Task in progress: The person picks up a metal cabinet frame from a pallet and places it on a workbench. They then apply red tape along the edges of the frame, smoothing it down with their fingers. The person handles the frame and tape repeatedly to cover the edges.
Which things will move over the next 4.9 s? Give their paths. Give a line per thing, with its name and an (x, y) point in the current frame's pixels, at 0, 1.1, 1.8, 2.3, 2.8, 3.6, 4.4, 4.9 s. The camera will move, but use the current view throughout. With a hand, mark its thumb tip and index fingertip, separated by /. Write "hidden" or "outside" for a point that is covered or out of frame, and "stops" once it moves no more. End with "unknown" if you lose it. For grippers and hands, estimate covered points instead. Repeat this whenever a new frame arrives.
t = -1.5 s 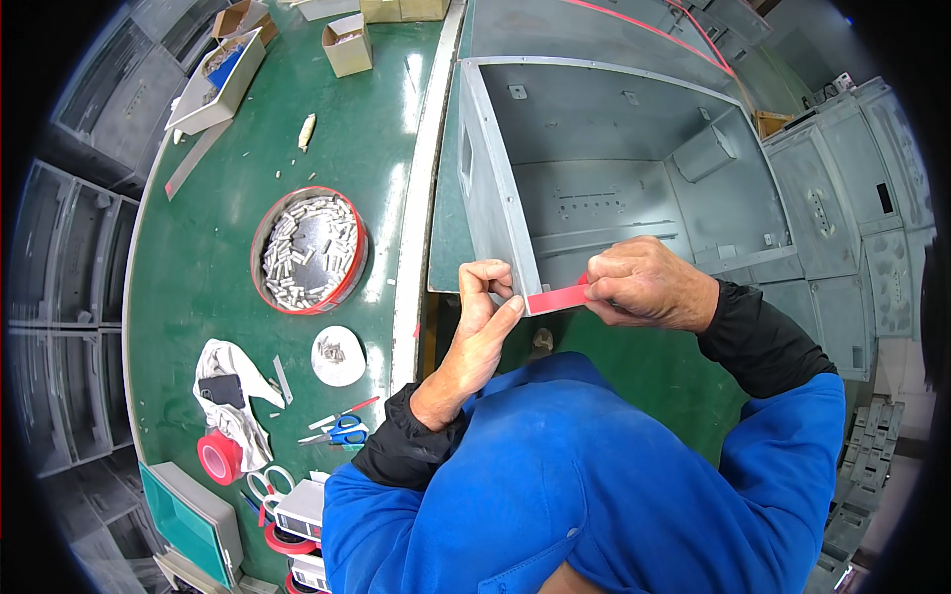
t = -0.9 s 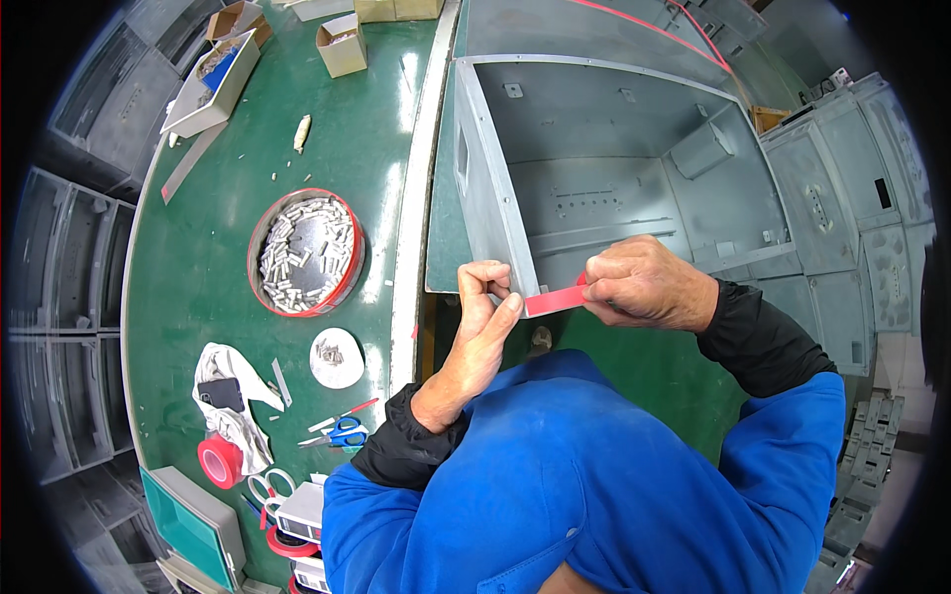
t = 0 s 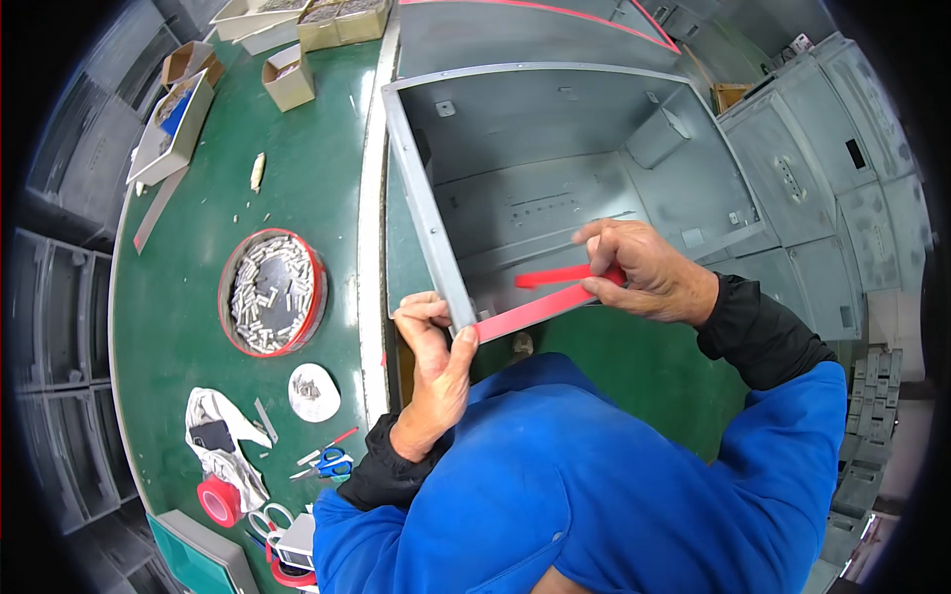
red tape strip: (557, 303) (594, 295) (601, 291) (607, 285) (680, 259) stops
left hand: (471, 330)/(441, 305) (428, 350)/(387, 327) (441, 351)/(397, 327) (501, 373)/(527, 343) (629, 318)/(654, 296) (639, 318)/(671, 296) (641, 321)/(672, 296) (711, 278)/(722, 259)
right hand: (589, 283)/(607, 271) (691, 243)/(710, 247) (697, 239)/(712, 243) (698, 239)/(709, 237) (747, 237)/(756, 229) (750, 233)/(759, 232) (749, 232)/(759, 233) (724, 254)/(727, 254)

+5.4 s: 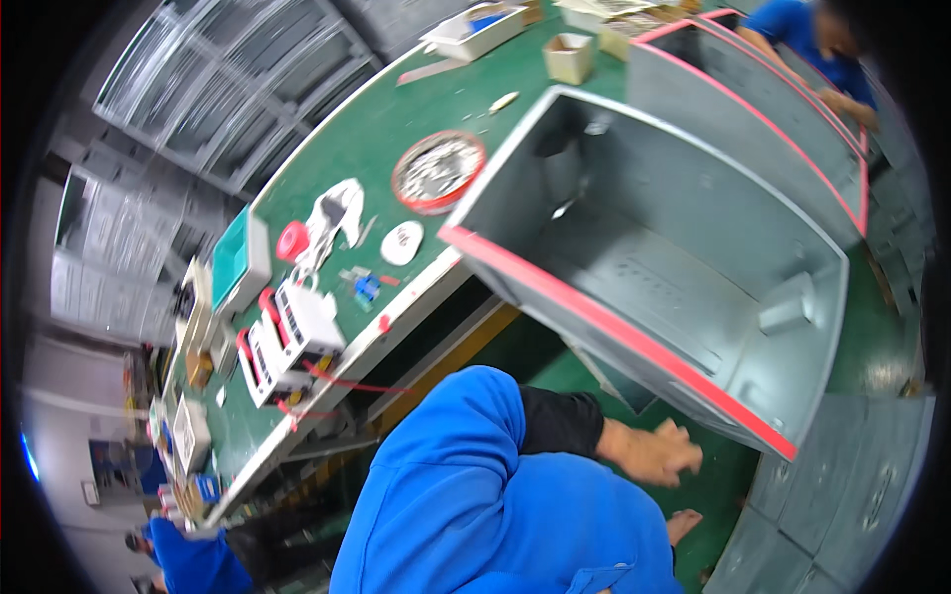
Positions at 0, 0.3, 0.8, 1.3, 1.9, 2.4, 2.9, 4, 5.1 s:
gray metal cabinet frame: (654, 267) (654, 267) (654, 267) (654, 267) (686, 264) (667, 258) (668, 299) (619, 251) (609, 255)
red tape strip: (357, 386) (357, 386) (343, 353) (432, 411) (703, 495) (832, 282) (811, 450) (575, 473) (779, 433)
gray cabinet with red-taped rim: (743, 126) (743, 126) (743, 126) (743, 126) (743, 126) (743, 126) (743, 126) (743, 126) (785, 146)
left hand: (669, 483)/(686, 470) (480, 366)/(475, 363) (356, 357)/(356, 360) (477, 425)/(485, 410) (545, 312)/(534, 282) (551, 265)/(539, 260) (554, 206)/(541, 190) (403, 238)/(377, 213) (784, 201)/(782, 162)
right hand: (690, 510)/(688, 511) (681, 468)/(681, 468) (566, 413)/(566, 416) (490, 423)/(508, 401) (772, 474)/(768, 477) (827, 276)/(822, 279) (795, 445)/(792, 439) (673, 485)/(675, 474) (795, 420)/(789, 419)

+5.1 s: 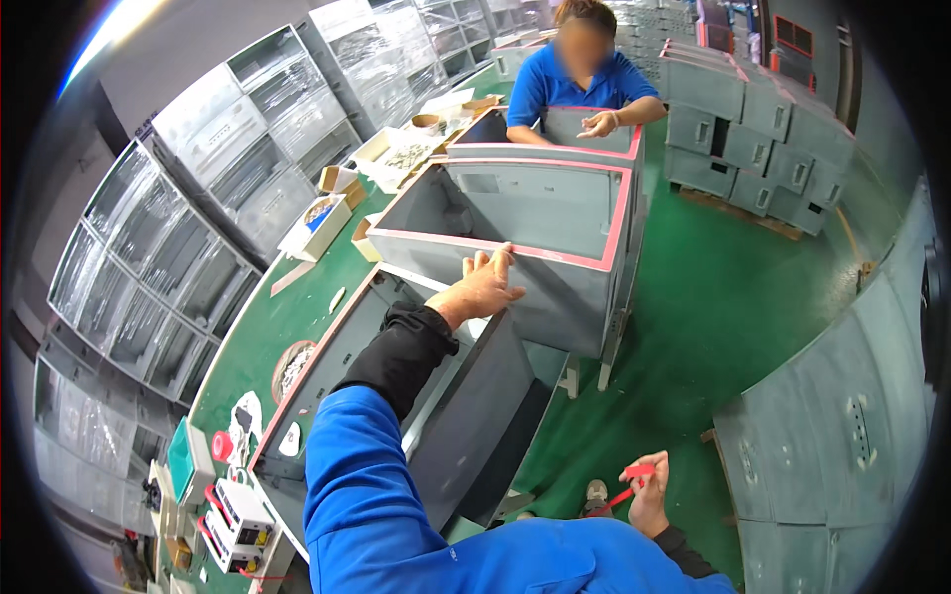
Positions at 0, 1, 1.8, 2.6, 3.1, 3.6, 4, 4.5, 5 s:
gray metal cabinet frame: (409, 408) (409, 408) (409, 408) (409, 408) (417, 422) (418, 421) (413, 424) (414, 424) (421, 425)
red tape strip: (624, 490) (353, 375) (327, 459) (350, 558) (380, 551) stops
gray cabinet with red-taped rim: (513, 238) (489, 240) stops
left hand: (520, 294)/(510, 258) (328, 471)/(324, 448) (303, 484)/(288, 473) (332, 575)/(321, 567) (381, 580)/(367, 570) (373, 579)/(367, 570) (358, 578)/(352, 574) (358, 577)/(352, 570) (376, 571)/(354, 566)
right hand: (647, 465)/(643, 467) (385, 255)/(386, 259) (355, 452)/(330, 441) (380, 538)/(362, 544) (393, 538)/(383, 541) (394, 546)/(383, 545) stops

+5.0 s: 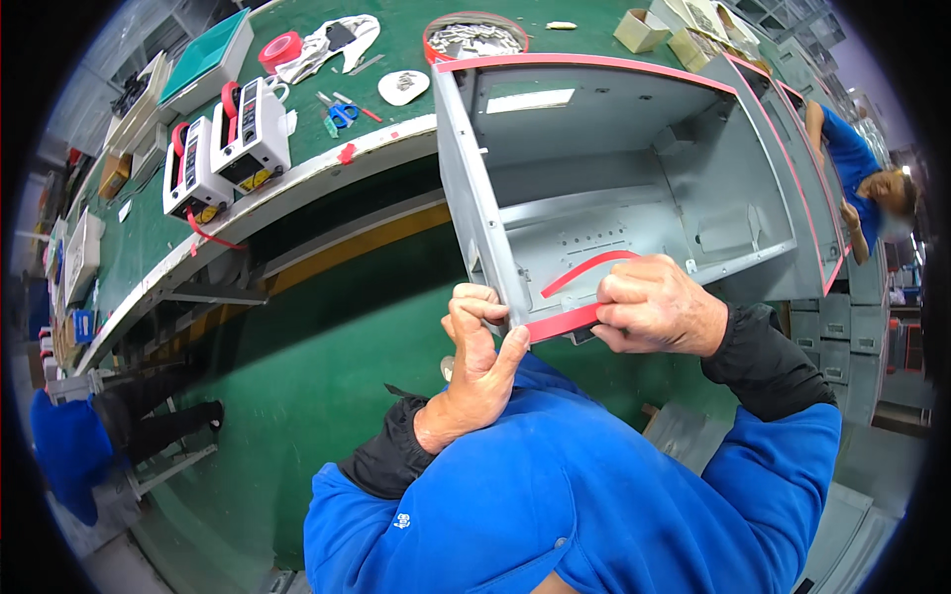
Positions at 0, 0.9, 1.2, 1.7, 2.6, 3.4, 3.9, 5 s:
red tape strip: (576, 318) (648, 295) (653, 293) (651, 292) (722, 269) (719, 271) (717, 271) (708, 278)
left hand: (524, 333)/(500, 307) (488, 341)/(447, 326) (485, 342)/(442, 326) (485, 342)/(444, 326) (437, 354)/(404, 326) (427, 357)/(400, 331) (426, 358)/(393, 332) (458, 335)/(438, 323)
right hand: (606, 323)/(621, 317) (716, 258)/(732, 264) (714, 256)/(731, 264) (717, 256)/(731, 260) (783, 241)/(794, 241) (779, 243)/(793, 245) (779, 243)/(793, 247) (787, 247)/(787, 240)

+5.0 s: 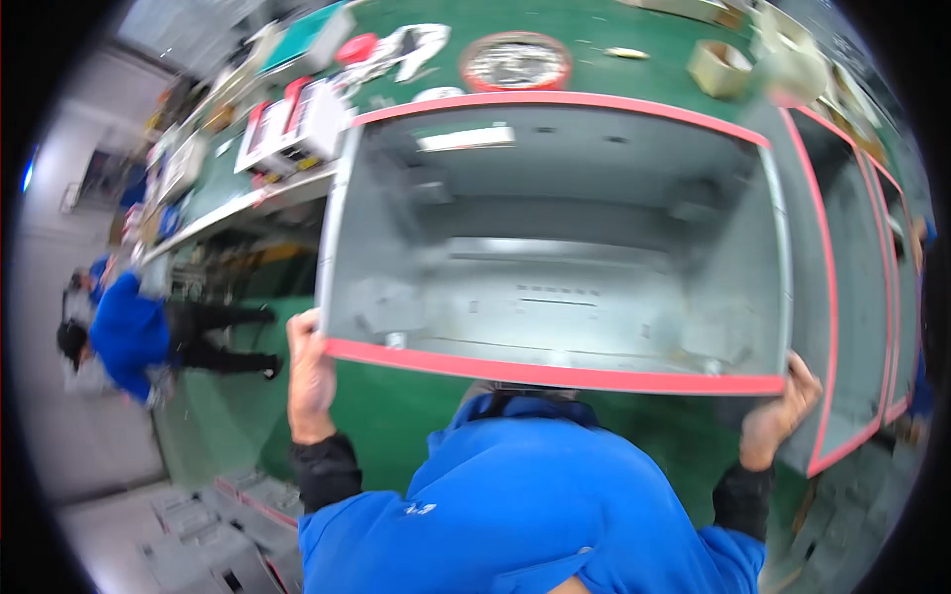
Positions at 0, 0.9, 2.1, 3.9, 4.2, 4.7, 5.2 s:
gray metal cabinet frame: (553, 252) (442, 242) (479, 225) stops
red tape strip: hidden (271, 191) (220, 299) (312, 152) (339, 173) (322, 206) (311, 260)
left hand: (320, 335)/(320, 322) (275, 203)/(262, 206) (266, 327)/(259, 306) (303, 233)/(291, 201) (338, 291)/(329, 276) (334, 316)/(310, 303) (335, 387)/(333, 376)
right hand: (794, 377)/(799, 366) (416, 423)/(430, 419) (302, 341)/(307, 295) (323, 251)/(324, 231) (334, 232)/(316, 205) (330, 266)/(311, 232) (342, 312)/(309, 302)

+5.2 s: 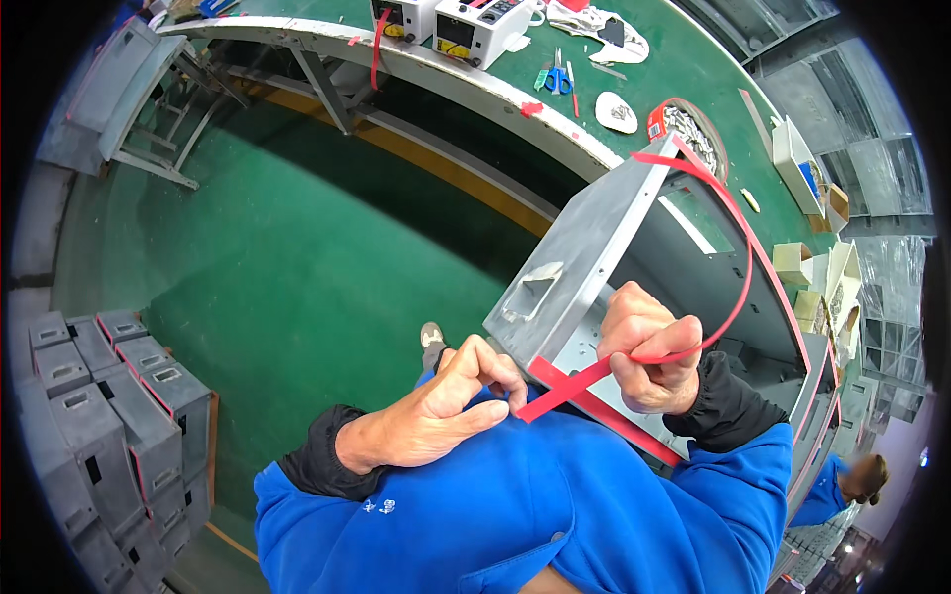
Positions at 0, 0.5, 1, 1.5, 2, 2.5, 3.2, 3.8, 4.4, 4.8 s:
red tape strip: (713, 334) (659, 292) (660, 281) (660, 280) (660, 284) (658, 285) (645, 249) (634, 240) stops
left hand: (505, 403)/(501, 384) (525, 398)/(524, 358) (534, 397)/(531, 355) (538, 396)/(532, 354) (537, 397)/(535, 353) (555, 392)/(546, 345) (549, 368)/(537, 346) stops
right hand: (611, 347)/(631, 338) (600, 310)/(610, 311) (605, 296)/(616, 307) (605, 296)/(618, 297) (608, 300)/(616, 310) (605, 301)/(615, 311) (653, 245)/(661, 224) (637, 236)/(644, 222) (636, 237)/(640, 212) (630, 239)/(641, 220)

